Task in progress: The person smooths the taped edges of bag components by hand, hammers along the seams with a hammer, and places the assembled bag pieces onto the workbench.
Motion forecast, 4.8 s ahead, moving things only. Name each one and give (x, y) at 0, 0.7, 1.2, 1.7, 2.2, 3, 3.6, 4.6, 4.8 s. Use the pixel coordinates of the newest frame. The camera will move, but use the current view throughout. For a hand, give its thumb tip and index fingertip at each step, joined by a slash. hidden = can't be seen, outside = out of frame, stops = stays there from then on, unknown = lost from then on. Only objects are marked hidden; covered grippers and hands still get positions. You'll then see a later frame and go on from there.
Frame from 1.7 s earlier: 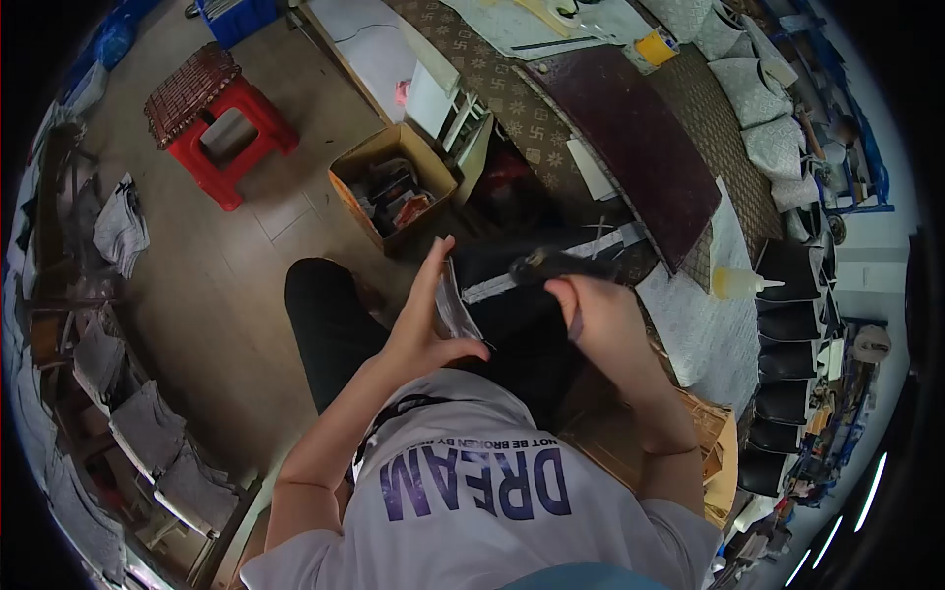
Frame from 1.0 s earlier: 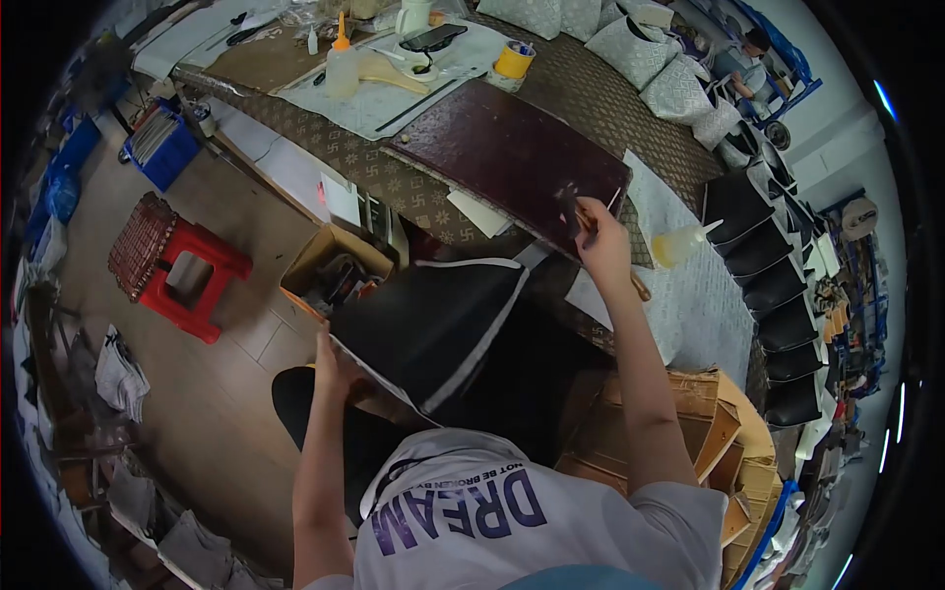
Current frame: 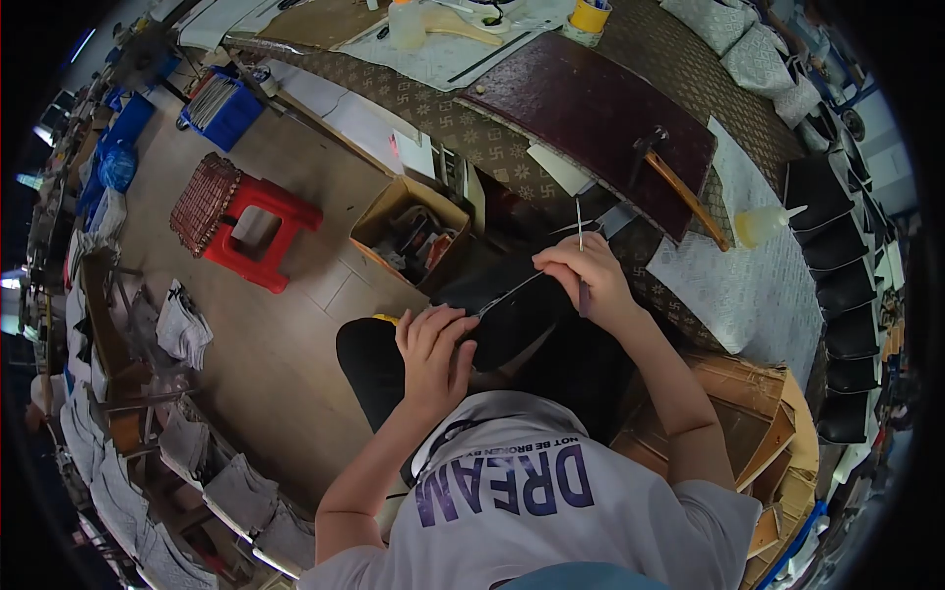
wooden-handled hammer: (664, 171) (664, 171) (664, 171) (676, 178) (682, 183) (608, 244) (605, 229) (623, 238) (640, 271)
black bag piece with white seams: (502, 302) (525, 296) (547, 281) (560, 299) (551, 300) (544, 309) (535, 300) (522, 297) (523, 303)
purple-handled awl: (582, 268) (567, 259) (673, 196) (692, 163) (697, 206) (632, 262) (620, 260) (624, 270) (645, 322)
left hand: (474, 344)/(472, 319) (507, 312)/(502, 301) (514, 320)/(523, 297) (591, 264)/(602, 239) (585, 263)/(608, 235) (554, 288)/(556, 273) (528, 304)/(526, 287) (484, 339)/(493, 315) (488, 329)/(496, 310)
right hand: (546, 270)/(541, 256) (551, 222)/(536, 278) (667, 169)/(649, 199) (661, 159)/(674, 156) (677, 182)/(680, 182) (614, 244)/(623, 236) (596, 253)/(606, 244) (593, 242)/(601, 219) (611, 283)/(611, 260)

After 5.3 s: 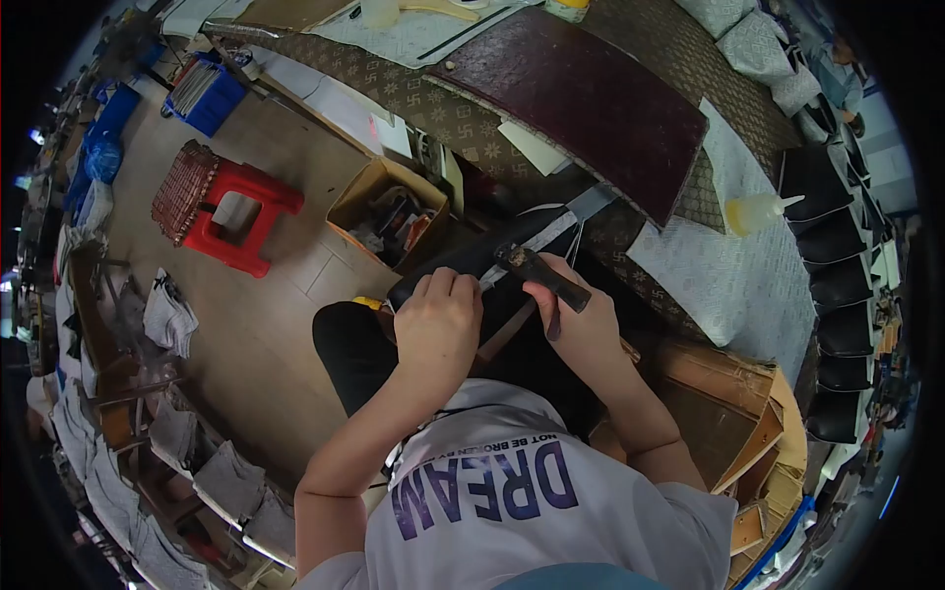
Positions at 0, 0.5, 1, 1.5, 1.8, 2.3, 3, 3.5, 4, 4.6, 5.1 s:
wooden-handled hammer: (545, 279) (538, 279) (543, 265) (516, 284) (543, 264) (505, 264) (473, 290) (512, 273) (611, 192) (661, 156) (740, 181)
black bag piece with white seams: (495, 273) (473, 288) (481, 295) (506, 276) (518, 286) (518, 290) (533, 278) (542, 275) (498, 273) (345, 299) (259, 153)
purple-handled awl: (558, 307) (557, 310) (561, 297) (535, 312) (551, 304) (524, 294) (487, 329) (524, 318) (630, 224) (662, 132) (770, 202)
left hand: (475, 293)/(468, 291) (487, 278)/(474, 276) (474, 281)/(460, 265) (455, 320)/(461, 298) (448, 327)/(449, 308) (436, 345)/(419, 317) (462, 366)/(363, 280) (464, 364)/(379, 281) (470, 362)/(407, 274) (285, 349)/(217, 277) (223, 253)/(206, 229)
right hand: (523, 290)/(534, 259) (540, 298)/(545, 256) (527, 281)/(533, 251) (511, 286)/(515, 261) (506, 282)/(507, 254) (491, 290)/(486, 268) (450, 305)/(438, 270) (488, 294)/(488, 268) (603, 203)/(616, 205) (627, 126)/(640, 121) (758, 167)/(772, 169)

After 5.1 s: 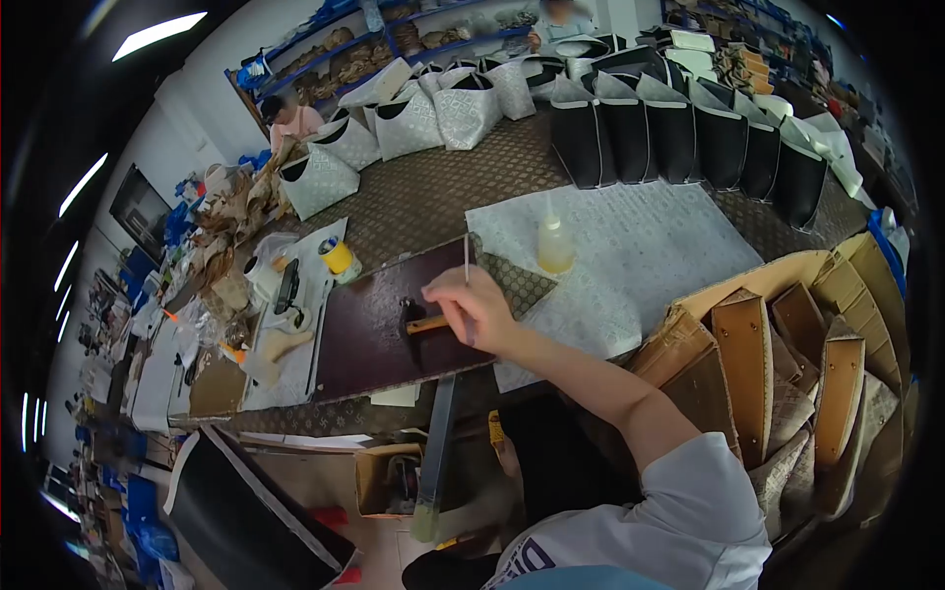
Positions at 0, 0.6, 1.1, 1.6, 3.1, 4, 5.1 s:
black bag piece with white seams: (254, 516) (633, 52) (633, 52) hidden hidden hidden hidden
black bag piece with white seams: (582, 143) (579, 130) (566, 145) (316, 284) (444, 497) (449, 479) (453, 478)
purple-handled awl: (468, 299) (593, 140) (554, 99) (352, 173) (419, 471) (399, 491) (424, 323)
left hand: (281, 562)/(269, 557) (510, 121)/(496, 102) (350, 389)/(363, 382) (264, 431)/(322, 378) (434, 541)/(409, 539) (421, 522)/(408, 523) (435, 438)/(428, 414)
right hand: (441, 295)/(436, 294) (587, 134)/(602, 133) (549, 101)/(556, 98) (271, 195)/(297, 198) (423, 503)/(418, 491) (375, 490)/(403, 509) (410, 332)/(415, 317)

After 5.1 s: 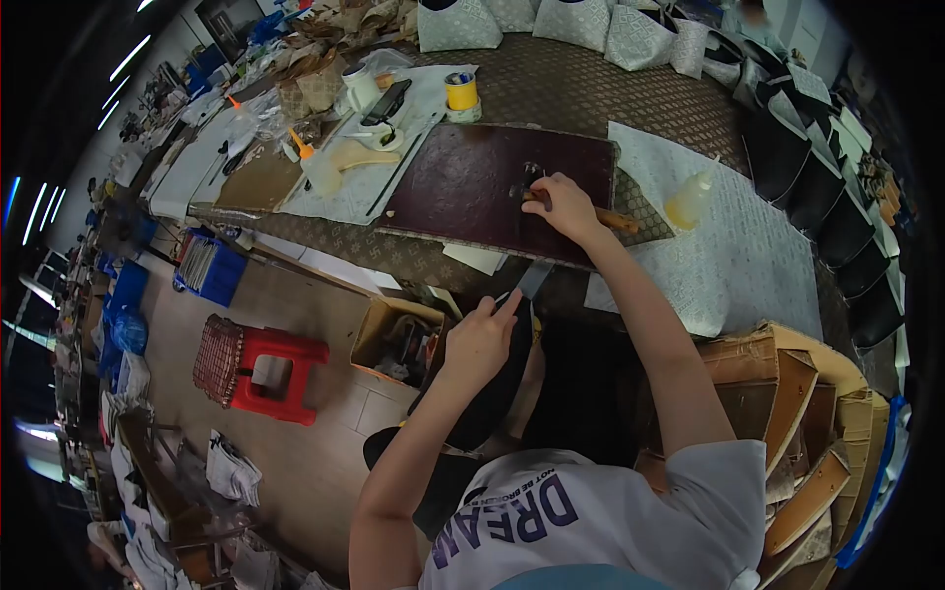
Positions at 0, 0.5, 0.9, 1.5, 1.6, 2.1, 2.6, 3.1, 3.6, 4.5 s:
wooden-handled hammer: (561, 204) (528, 268) (541, 263) (512, 317) (489, 333) (469, 376) (471, 352) (452, 384) (439, 412) (476, 384)
black bag piece with white seams: (487, 369) (482, 372) (479, 377) (474, 383) (474, 383) (464, 387) (465, 382) (462, 395) (451, 399) (467, 382)
purple-handled awl: (543, 199) (552, 287) (561, 280) (532, 335) (526, 349) (502, 389) (503, 370) (494, 393) (475, 427) (509, 397)
left hand: (512, 321)/(516, 293) (500, 341)/(500, 319) (487, 360)/(488, 342) (468, 387)/(467, 373) (466, 387)/(464, 374) (450, 415)/(447, 403) (461, 401)/(451, 394) (449, 436)/(430, 416) (477, 450)/(381, 405) (444, 399)/(433, 384)
right hand: (526, 200)/(535, 188) (528, 278)/(539, 270) (524, 282)/(533, 269) (500, 327)/(506, 308) (500, 344)/(502, 329) (481, 369)/(479, 353) (472, 352)/(474, 329) (467, 399)/(464, 378) (446, 421)/(429, 400) (480, 397)/(477, 373)

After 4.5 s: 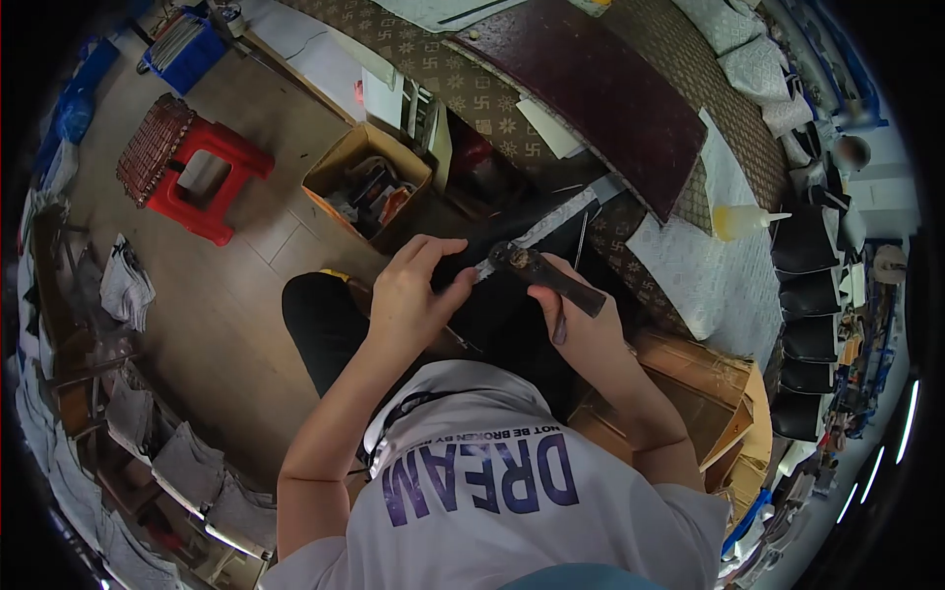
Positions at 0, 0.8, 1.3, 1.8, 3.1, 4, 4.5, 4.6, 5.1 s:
wooden-handled hammer: (548, 277) (609, 237) (602, 227) (665, 196) (691, 156) (669, 163) (696, 172) (702, 193) (653, 195)
black bag piece with white seams: (509, 265) (528, 261) (514, 267) (477, 254) (512, 270) (535, 263) (525, 262) (526, 265) (531, 270)
purple-handled awl: (565, 308) (601, 274) (600, 271) (660, 232) (556, 227) (669, 146) (704, 200) (704, 214) (654, 224)
left hand: (469, 274)/(460, 249) (527, 239)/(521, 220) (506, 219)/(512, 206) (417, 265)/(441, 261) (454, 331)/(458, 303) (577, 230)/(592, 201) (568, 227)/(597, 188) (568, 226)/(595, 188) (570, 236)/(589, 208)
right hand: (526, 291)/(536, 261) (575, 248)/(587, 223) (575, 243)/(590, 221) (638, 200)/(643, 188) (519, 264)/(527, 245) (642, 141)/(659, 132) (688, 172)/(674, 161) (693, 185)/(678, 168) (634, 204)/(637, 196)

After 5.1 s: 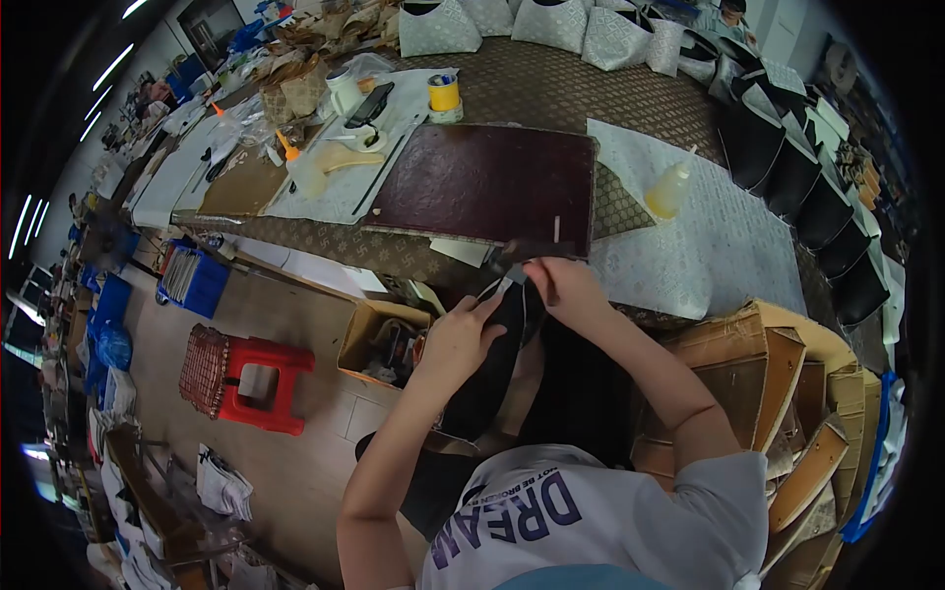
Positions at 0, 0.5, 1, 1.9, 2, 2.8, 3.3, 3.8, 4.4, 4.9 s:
wooden-handled hammer: (529, 258) (532, 253) (512, 268) (495, 284) (473, 341) (476, 295) (451, 367) (447, 378) (501, 274) (530, 241)
black bag piece with white seams: (480, 366) (485, 358) (479, 359) (472, 366) (468, 368) (456, 371) (454, 376) (447, 384) (457, 369) (472, 351)
purple-handled awl: (552, 274) (551, 268) (539, 282) (519, 293) (512, 360) (500, 314) (491, 376) (477, 394) (529, 278) (555, 263)
left hand: (496, 326)/(498, 297) (483, 347)/(483, 325) (480, 355)/(472, 343) (463, 382)/(457, 372) (460, 382)/(452, 373) (444, 395)/(437, 387) (440, 422)/(428, 406) (472, 440)/(377, 399) (470, 436)/(385, 393) (479, 433)/(396, 384)
right hand: (523, 273)/(528, 263) (522, 274)/(528, 262) (512, 290)/(514, 270) (490, 307)/(501, 292) (482, 351)/(485, 329) (476, 318)/(480, 294) (463, 382)/(461, 365) (440, 400)/(433, 379) (503, 277)/(513, 266) (524, 254)/(527, 245)

